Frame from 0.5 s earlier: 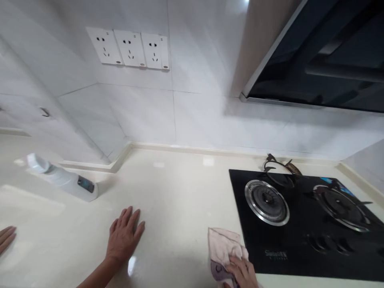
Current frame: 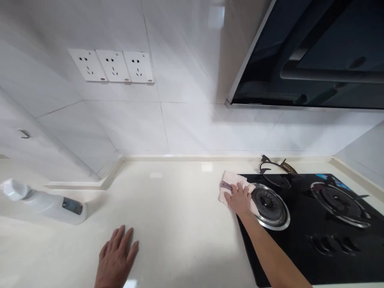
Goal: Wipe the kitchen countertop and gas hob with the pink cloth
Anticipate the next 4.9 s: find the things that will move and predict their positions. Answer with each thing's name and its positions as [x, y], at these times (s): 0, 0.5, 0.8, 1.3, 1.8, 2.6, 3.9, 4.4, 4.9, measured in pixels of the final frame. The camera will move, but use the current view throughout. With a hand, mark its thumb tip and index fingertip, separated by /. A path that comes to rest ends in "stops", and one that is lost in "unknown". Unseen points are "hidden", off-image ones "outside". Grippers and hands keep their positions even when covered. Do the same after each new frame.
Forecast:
pink cloth: [236, 192] [239, 213] [304, 249] [223, 269] [296, 266] [181, 285] hidden [212, 201] [168, 217]
right hand: [227, 192]/[233, 184] [233, 220]/[233, 209] [298, 255]/[302, 246] outside/[216, 280] [296, 272]/[295, 261] outside/[172, 283] unknown

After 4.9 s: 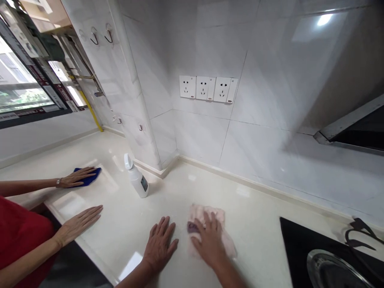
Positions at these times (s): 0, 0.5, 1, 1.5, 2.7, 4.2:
pink cloth: [208, 229] [251, 215] [261, 238] [276, 271] hidden [230, 240]
right hand: [194, 238]/[197, 220] [241, 215]/[247, 207] unknown

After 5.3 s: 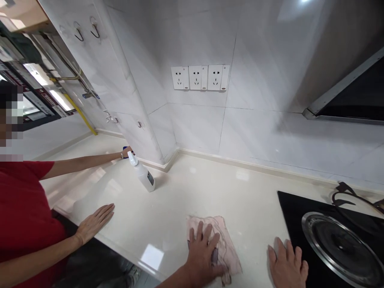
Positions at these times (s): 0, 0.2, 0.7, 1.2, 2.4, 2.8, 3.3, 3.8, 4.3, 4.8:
pink cloth: [212, 246] [213, 244] [197, 190] [177, 208] [151, 238] [216, 250] [189, 243] [181, 246] [243, 256] [188, 203]
left hand: [221, 271]/[219, 238] [222, 270]/[221, 235] [201, 192]/[200, 183] [186, 217]/[182, 201] [154, 251]/[157, 234] outside/[225, 257] [188, 262]/[194, 244] [183, 272]/[190, 250] [169, 264]/[164, 259] [171, 233]/[171, 222]

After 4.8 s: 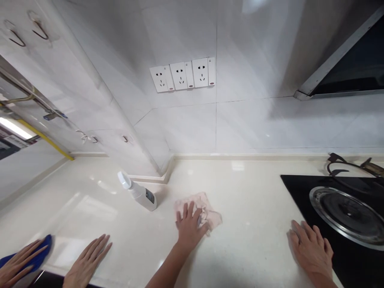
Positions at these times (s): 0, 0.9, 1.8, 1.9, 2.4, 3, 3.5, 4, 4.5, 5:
pink cloth: [198, 212] [185, 199] [178, 229] [181, 214] [223, 184] [210, 247] [197, 207] [252, 249] [241, 241] [246, 194]
left hand: [188, 251]/[184, 239] [195, 203]/[189, 193] [186, 236]/[181, 220] [188, 220]/[182, 207] [233, 192]/[225, 180] [212, 265]/[214, 244] [205, 213]/[200, 201] [262, 275]/[261, 243] [188, 222]/[187, 213] [187, 223]/[184, 213]
right hand: [292, 233]/[293, 223] [291, 232]/[293, 223] [290, 232]/[291, 223] [290, 232]/[291, 223] [291, 231]/[291, 221] [291, 231]/[292, 222] [291, 232]/[292, 222] [291, 230]/[291, 222] [248, 245]/[247, 229] [242, 209]/[243, 198]

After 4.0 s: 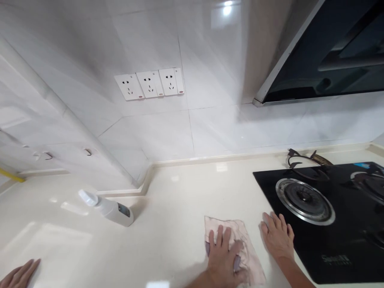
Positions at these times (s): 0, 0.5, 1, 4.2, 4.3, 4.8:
pink cloth: [232, 250] [222, 244] [225, 195] [374, 241] [369, 242] [275, 276]
left hand: [242, 274]/[239, 242] [169, 235]/[168, 225] [169, 236]/[165, 226] unknown
right hand: [264, 224]/[265, 215] [229, 247]/[227, 231] [222, 211]/[222, 200] [367, 249]/[367, 236] [360, 249]/[359, 236] outside/[270, 287]

